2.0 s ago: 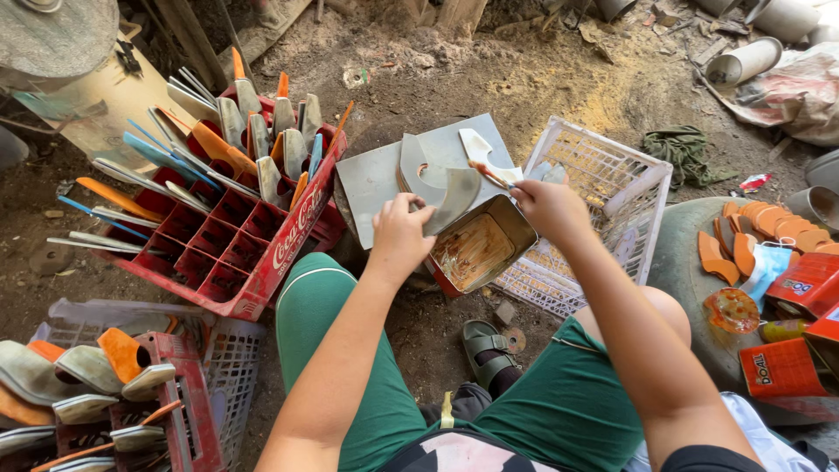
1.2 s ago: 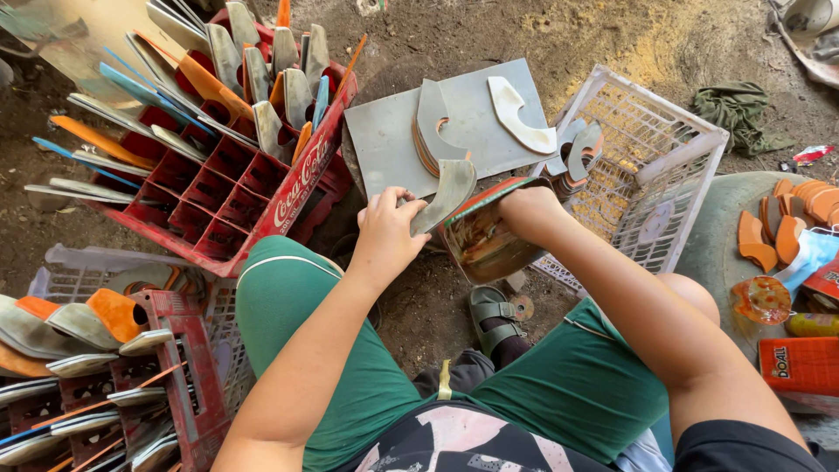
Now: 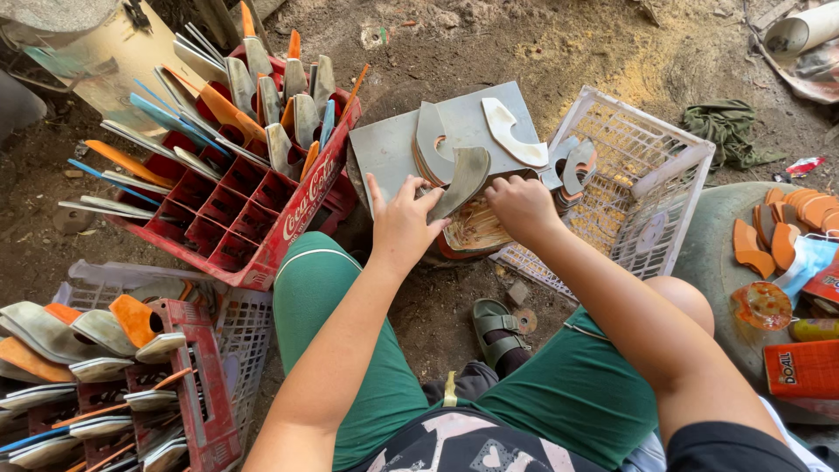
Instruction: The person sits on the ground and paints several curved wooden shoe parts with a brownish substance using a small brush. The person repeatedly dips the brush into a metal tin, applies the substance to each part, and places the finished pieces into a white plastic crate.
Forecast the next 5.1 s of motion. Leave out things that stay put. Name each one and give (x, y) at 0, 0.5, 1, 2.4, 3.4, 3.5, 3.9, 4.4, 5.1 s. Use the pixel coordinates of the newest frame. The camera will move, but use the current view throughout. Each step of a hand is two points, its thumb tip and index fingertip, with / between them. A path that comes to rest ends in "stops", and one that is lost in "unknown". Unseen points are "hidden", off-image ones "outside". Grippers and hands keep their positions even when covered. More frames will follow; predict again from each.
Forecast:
small glue brush: hidden (516, 163) (514, 161) (512, 195) (537, 178) (540, 176) (553, 167) (500, 169) (496, 157)
rectangular metal tin: (475, 228) (490, 222) stops
grey-green curved shoe part: (465, 180) (447, 175) (451, 191) (412, 165) (429, 183) (432, 182) (454, 187) (460, 173) (452, 166)
left hand: (446, 224)/(441, 195) (422, 170)/(458, 168) (436, 183)/(463, 190) (394, 161)/(421, 162) (423, 179)/(442, 186) (424, 178)/(444, 183) (433, 182)/(467, 186) (440, 169)/(473, 172) (426, 169)/(462, 170)
right hand: (503, 203)/(499, 199) (535, 185)/(530, 172) (512, 180)/(513, 173) (537, 207)/(545, 210) (511, 209)/(509, 203) (517, 213)/(514, 207) (569, 199)/(569, 183) (509, 199)/(513, 185) (507, 185)/(508, 175)

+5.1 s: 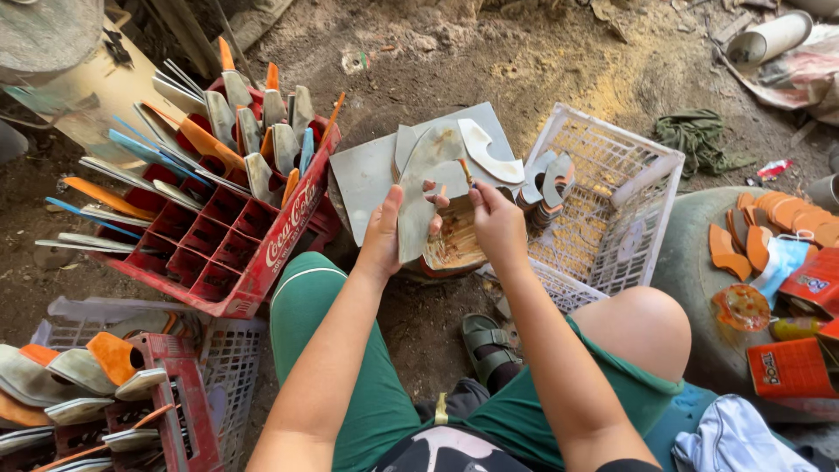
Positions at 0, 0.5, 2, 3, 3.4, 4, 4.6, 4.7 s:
small glue brush: (465, 172) (491, 175) (507, 190) (479, 176) (478, 194) (494, 185) (472, 188) (442, 213)
grey-green curved shoe part: (418, 185) (419, 190) (409, 196) (433, 202) (419, 195) (420, 200) stops
left hand: (391, 190)/(430, 188) (393, 191)/(432, 191) (390, 192)/(422, 195) (410, 193)/(446, 199) (392, 192)/(431, 194) (392, 191)/(435, 195) (396, 195)/(436, 211) (391, 192)/(433, 205)
right hand: (477, 199)/(479, 189) (495, 190)/(498, 179) (526, 213)/(526, 197) (487, 204)/(487, 191) (489, 219)/(487, 206) (504, 206)/(503, 192) (482, 212)/(477, 200) (476, 214)/(472, 203)

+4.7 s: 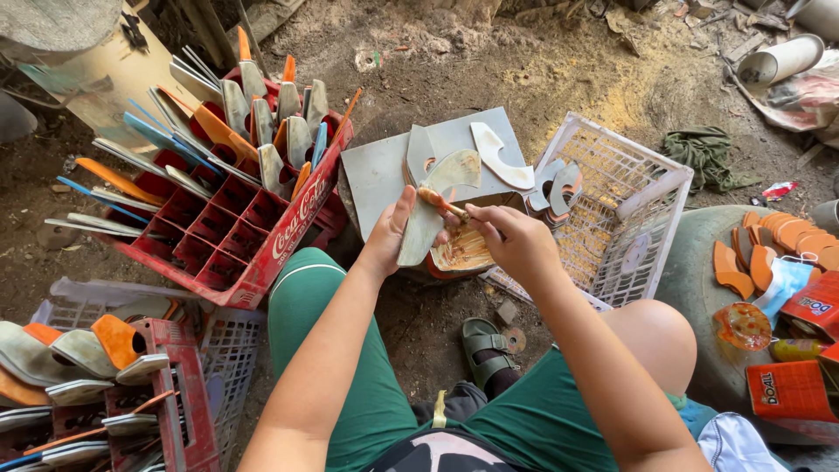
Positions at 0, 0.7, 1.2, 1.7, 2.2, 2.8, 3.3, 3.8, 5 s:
small glue brush: (452, 210) (505, 181) (492, 198) (462, 240) stops
grey-green curved shoe part: (430, 201) (428, 198) (359, 149) (223, 194) (208, 207) (219, 208) (216, 213) (222, 209) (211, 205)
left hand: (403, 185)/(443, 201) (401, 188)/(439, 207) (339, 202)/(339, 172) (171, 208)/(186, 196) (174, 220)/(186, 163) (199, 227)/(191, 205) (203, 224)/(193, 205) (211, 222)/(205, 209) (210, 216)/(203, 211)
right hand: (487, 212)/(483, 201) (508, 201)/(508, 191) (510, 208)/(509, 191) (479, 242)/(482, 233) stops

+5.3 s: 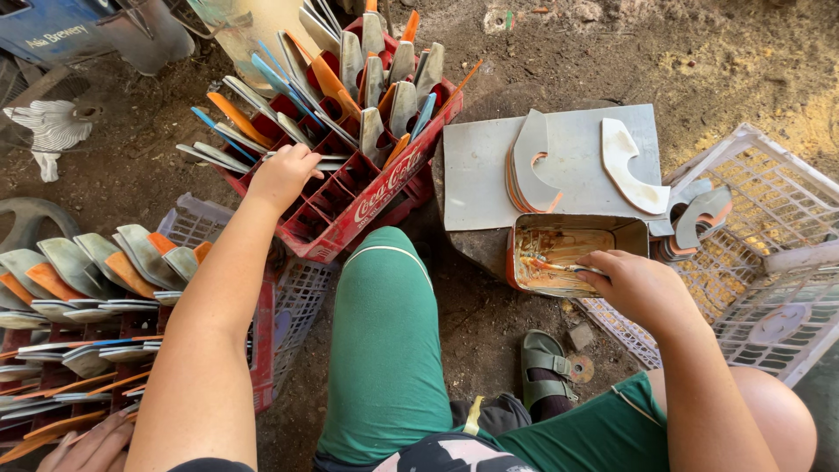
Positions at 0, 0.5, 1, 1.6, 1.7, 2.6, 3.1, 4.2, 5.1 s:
small glue brush: (561, 267) (560, 267) (574, 265) (584, 267) (579, 266) (568, 267) (567, 267) (561, 264) (564, 262)
white curved shoe part: (621, 168) (621, 168) (621, 168) (621, 168) (621, 168) (621, 168) (621, 168) (621, 168) (636, 138)
thin grey curved shoe part: (530, 161) (530, 161) (530, 161) (530, 161) (532, 173) (524, 141) (526, 165) stops
left hand: (319, 174)/(313, 164) (309, 167)/(315, 163) (463, 154)/(477, 147) (544, 156)/(535, 120) (541, 167)/(512, 131) (529, 155)/(506, 141) (376, 101)/(362, 76) (449, 126)/(460, 97) (600, 160)/(613, 116)
right hand: (582, 275)/(584, 263) (582, 275)/(584, 263) (610, 279)/(598, 264) (618, 282)/(608, 267) (617, 280)/(604, 266) (601, 277)/(595, 266) (598, 275)/(590, 262) (593, 278)/(579, 264) (597, 271)/(587, 261)

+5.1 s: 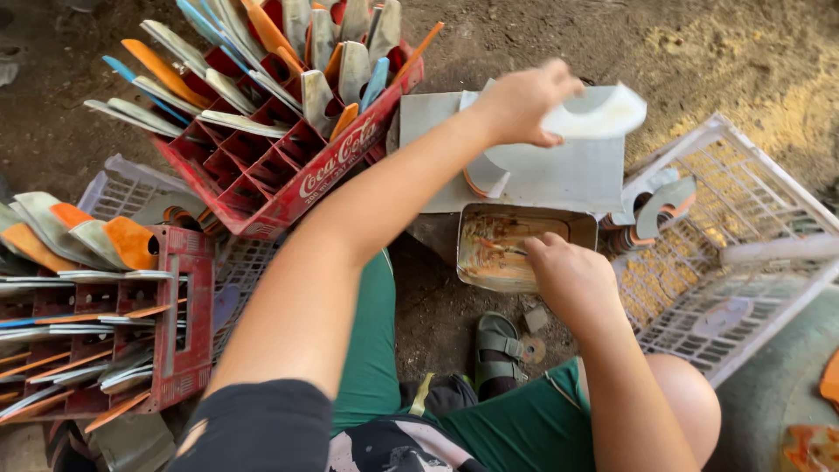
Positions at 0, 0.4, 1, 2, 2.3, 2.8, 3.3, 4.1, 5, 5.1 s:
small glue brush: (509, 249) (521, 249) (491, 243) (676, 252) (543, 217) (545, 186) (565, 184) (529, 192) (534, 193) (520, 182)
white curved shoe part: (596, 119) (415, 207) (446, 204) (476, 145) (482, 176) (482, 176) (474, 160) (479, 165) (486, 170) (493, 171)
left hand: (558, 142)/(575, 93) (393, 220)/(423, 221) (426, 232)/(450, 239) (438, 152)/(474, 153) (439, 177)/(479, 185) (447, 184)/(472, 196) (438, 181)/(464, 191) (441, 178)/(471, 188) (451, 177)/(478, 191) (455, 181)/(480, 196)
right hand: (540, 261)/(532, 250) (543, 263)/(541, 257) (498, 248)/(499, 240) (675, 285)/(666, 268) (551, 252)/(561, 237) (541, 222)/(540, 215) (554, 222)/(553, 216) (559, 223)/(564, 214) (549, 213)/(550, 199) (551, 213)/(550, 198)

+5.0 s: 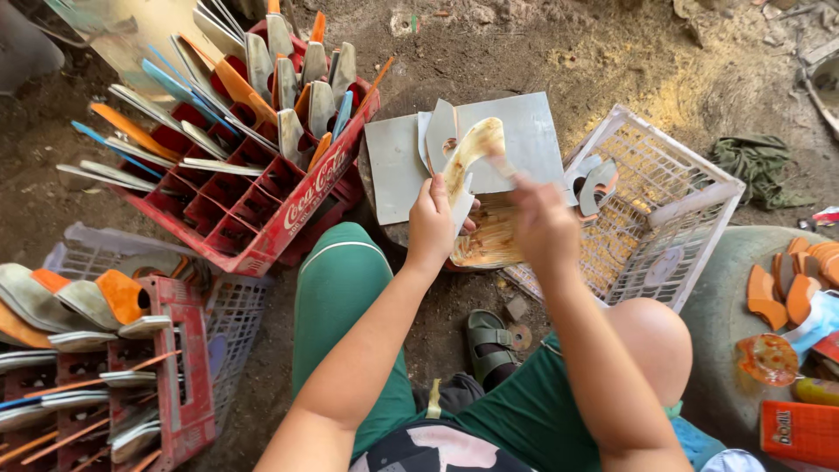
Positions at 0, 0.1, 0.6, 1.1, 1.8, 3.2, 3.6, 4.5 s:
small glue brush: (509, 173) (495, 166) (516, 162) (513, 161) (552, 154) (518, 183) (471, 184) (500, 222)
white curved shoe part: (463, 164) (469, 163) (466, 165) (467, 163) (463, 162) (438, 159) (459, 159) (455, 161)
left hand: (439, 172)/(461, 182) (444, 174)/(464, 186) (437, 169)/(461, 179) (437, 171)/(458, 180) (435, 169)/(459, 180) (408, 169)/(447, 175) (428, 171)/(455, 178) (445, 212)/(429, 172)
right hand: (525, 186)/(523, 175) (526, 185)/(523, 173) (521, 185)/(518, 178) (516, 191)/(514, 184) (554, 179)/(560, 173) (536, 206)/(539, 196) (514, 188)/(517, 185) (524, 228)/(515, 225)

